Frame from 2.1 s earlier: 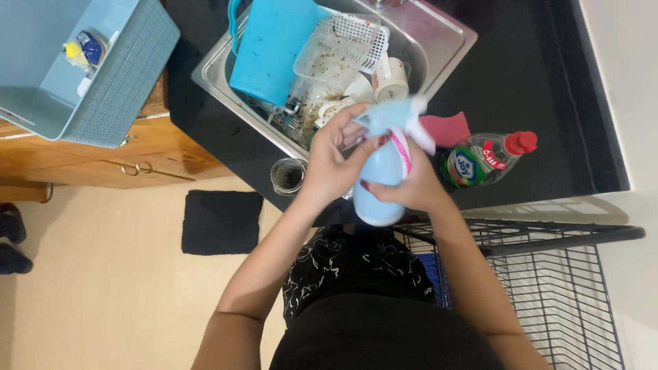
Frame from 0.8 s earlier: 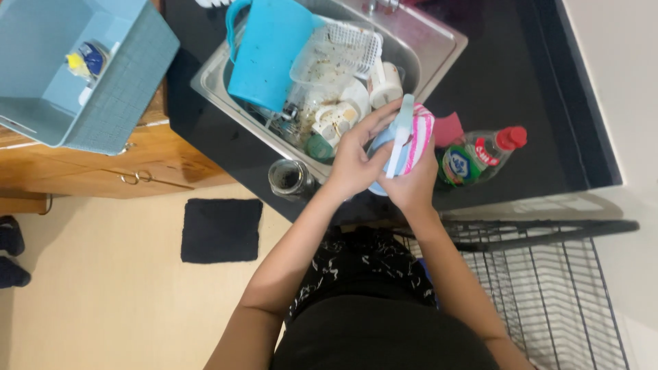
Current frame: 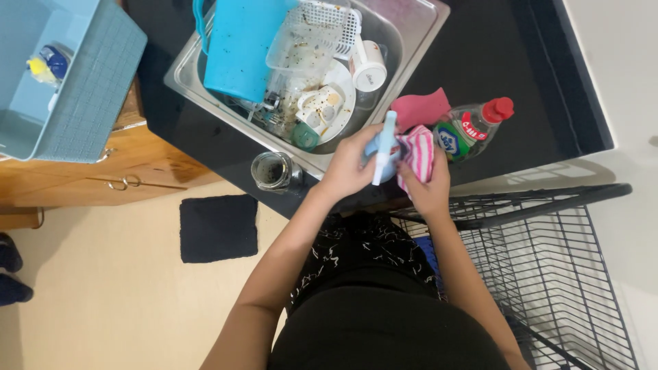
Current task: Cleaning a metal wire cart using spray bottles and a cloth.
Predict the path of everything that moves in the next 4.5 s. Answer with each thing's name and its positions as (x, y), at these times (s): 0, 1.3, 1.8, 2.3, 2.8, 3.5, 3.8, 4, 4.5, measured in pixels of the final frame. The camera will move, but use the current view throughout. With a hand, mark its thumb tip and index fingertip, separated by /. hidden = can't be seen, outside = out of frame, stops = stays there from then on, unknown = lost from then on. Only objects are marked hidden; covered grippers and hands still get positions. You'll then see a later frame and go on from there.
light blue spray bottle body: (380, 160) (379, 170) (376, 175) (373, 159) (376, 156) (386, 152) (391, 150) (399, 155) (465, 269)
light blue trigger spray head: (387, 144) (363, 137) (360, 142) (332, 132) (233, 130) (329, 161) (335, 171) (332, 171) (328, 147)
white plastic dip tube: hidden hidden hidden hidden (327, 108) (330, 199) (330, 223) (337, 234) (344, 226)
pink and white striped cloth: (416, 156) (396, 143) stops
left hand: (382, 154)/(388, 127) (394, 145)/(372, 102) (386, 162)/(378, 129) (379, 117)/(351, 116) (314, 94)/(263, 101) (361, 171)/(331, 148) (364, 180)/(339, 156) (365, 181)/(343, 158) (346, 156)/(348, 151)
right hand: (402, 167)/(420, 145) (356, 185)/(384, 140) (357, 196)/(378, 145) (349, 175)/(382, 134) (353, 170)/(389, 133) (358, 170)/(406, 131) (363, 167)/(412, 129) (364, 174)/(420, 133) (374, 224)/(470, 169)

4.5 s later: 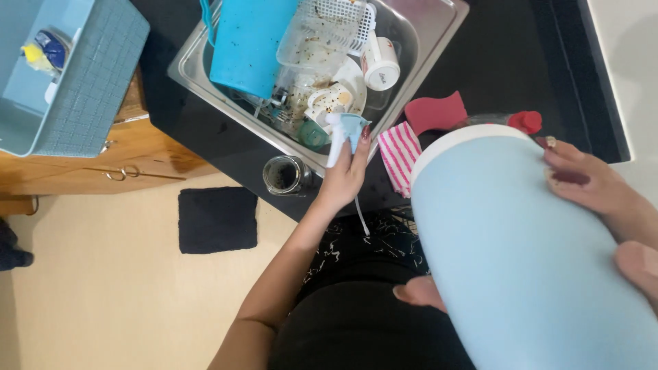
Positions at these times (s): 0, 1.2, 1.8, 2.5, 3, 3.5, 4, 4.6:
light blue spray bottle body: (524, 257) (424, 167) (398, 140) (380, 168) (377, 187) (372, 194) (367, 191) (366, 187)
light blue trigger spray head: (347, 132) (359, 76) (330, 83) (267, 44) (243, 30) (235, 24) (234, 29) (255, 25)
white plastic dip tube: (361, 214) hidden (337, 177) (319, 130) (313, 124) (303, 133) (292, 148) (320, 127)
left hand: (367, 140)/(367, 136) (347, 99)/(341, 86) (319, 98)/(330, 95) (254, 75)/(286, 63) (228, 58)/(261, 39) (218, 50)/(251, 36) (238, 47)/(242, 40) (238, 52)/(265, 41)
right hand: (412, 209)/(542, 145) (393, 178)/(444, 124) (373, 146)/(413, 99) (364, 174)/(397, 123) (355, 193)/(377, 134) (349, 196)/(372, 137) (348, 191)/(377, 142) (346, 190)/(382, 147)

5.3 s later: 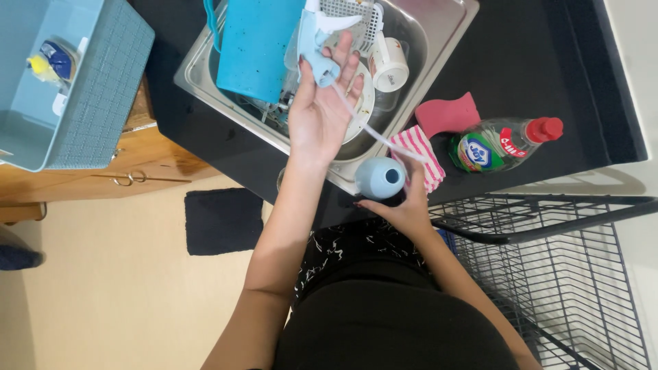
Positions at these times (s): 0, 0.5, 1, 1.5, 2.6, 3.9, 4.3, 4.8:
light blue trigger spray head: (318, 41) (333, 48) (279, 30) (293, 27) (332, 18) (344, 17) (343, 22) (341, 24)
white plastic dip tube: (370, 131) (399, 136) (449, 169) (463, 124) (382, 129) (380, 125) (378, 75) (370, 68)
left hand: (302, 62)/(326, 53) (321, 75)/(346, 65) (268, 63)/(287, 49) (275, 44)/(301, 35) (311, 21)/(347, 16) (329, 28)/(370, 12) (327, 35)/(358, 24) (324, 37)/(353, 17)
right hand: (360, 204)/(402, 153) (403, 150)/(401, 120) (451, 162)/(436, 147) (484, 104)/(454, 136) (379, 107)/(364, 142) (369, 99)/(362, 135) (379, 88)/(378, 86) (381, 79)/(379, 65)

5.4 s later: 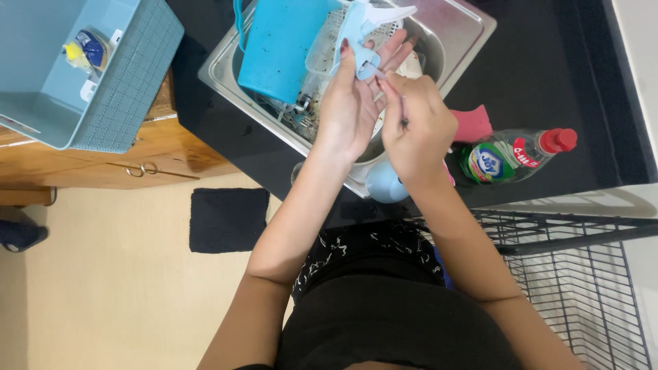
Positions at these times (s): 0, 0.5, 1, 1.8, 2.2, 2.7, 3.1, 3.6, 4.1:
light blue trigger spray head: (359, 35) (352, 30) (357, 29) (366, 33) (369, 38) (374, 37) (379, 39) (383, 44) (366, 46)
white plastic dip tube: (391, 86) (399, 90) (399, 92) (405, 97) (408, 102) (411, 100) (414, 100) (416, 93) (470, 101)
left hand: (341, 47)/(376, 35) (340, 49)/(367, 40) (344, 49)/(373, 19) (351, 49)/(385, 22) (355, 49)/(389, 29) (356, 48)/(392, 37) (364, 55)/(397, 46) (364, 58)/(395, 55) (355, 67)/(381, 61)
right hand: (389, 85)/(390, 76) (386, 75)/(392, 73) (387, 79)/(395, 75) (391, 86)/(399, 81) (394, 88)/(400, 81) (396, 88)/(402, 81) (404, 89)/(409, 87) (411, 96)/(416, 93) (473, 111)/(464, 118)

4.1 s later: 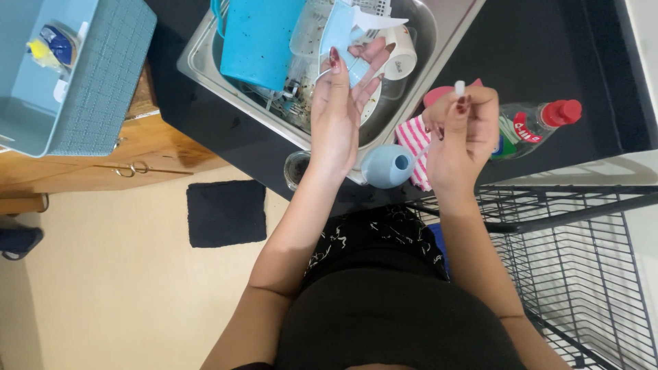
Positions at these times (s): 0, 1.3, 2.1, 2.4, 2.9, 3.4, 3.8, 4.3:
light blue spray bottle body: (388, 166) (396, 166) (391, 179) (411, 180) (447, 206) (471, 229) (488, 261) (490, 350)
light blue trigger spray head: (345, 39) (401, 125) (417, 162) (445, 179) (482, 173) (496, 178) (523, 209) (589, 323)
left hand: (335, 63)/(363, 54) (392, 148)/(401, 132) (399, 173)/(408, 155) (424, 180)/(427, 151) (466, 197)/(460, 175) (476, 201)/(474, 182) (491, 231)/(490, 218) (541, 314)/(574, 310)
right hand: (462, 103)/(452, 110) (384, 184)/(406, 142) (375, 193)/(397, 150) (387, 196)/(404, 161) (420, 219)/(460, 182) (435, 236)/(487, 195) (447, 254)/(513, 230) (465, 345)/(509, 316)

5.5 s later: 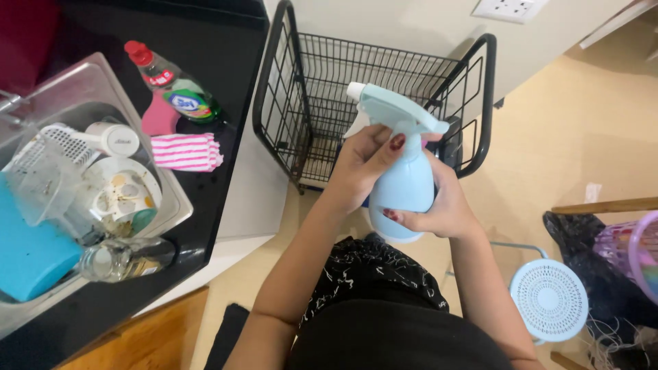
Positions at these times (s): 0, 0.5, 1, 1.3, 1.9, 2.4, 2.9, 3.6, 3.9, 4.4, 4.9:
light blue spray bottle body: (402, 195) (398, 190) (387, 184) (375, 182) (352, 157) (343, 213) (356, 153) (362, 154) (369, 162) (360, 177) (360, 169)
light blue trigger spray head: (393, 111) (412, 96) (410, 100) (404, 85) (355, 92) (335, 132) (330, 70) (349, 84) (365, 97) (370, 109) (385, 111)
left hand: (396, 147)/(414, 135) (390, 129)/(406, 116) (384, 136)/(396, 130) (361, 127)/(379, 115) (351, 122)/(348, 110) (327, 159)/(361, 155) (330, 97)/(356, 82) (343, 105)/(363, 88) (355, 122)/(369, 107) (354, 136)/(373, 125) (371, 133)/(379, 127)
right hand: (394, 216)/(394, 161) (392, 204)/(394, 154) (373, 203)/(385, 145) (376, 199)/(373, 156) (334, 174)/(351, 118) (368, 232)/(347, 168) (402, 184)/(363, 150) (423, 159)/(361, 144) (417, 159)/(363, 147) (398, 169)/(334, 188) (394, 168)/(375, 157)

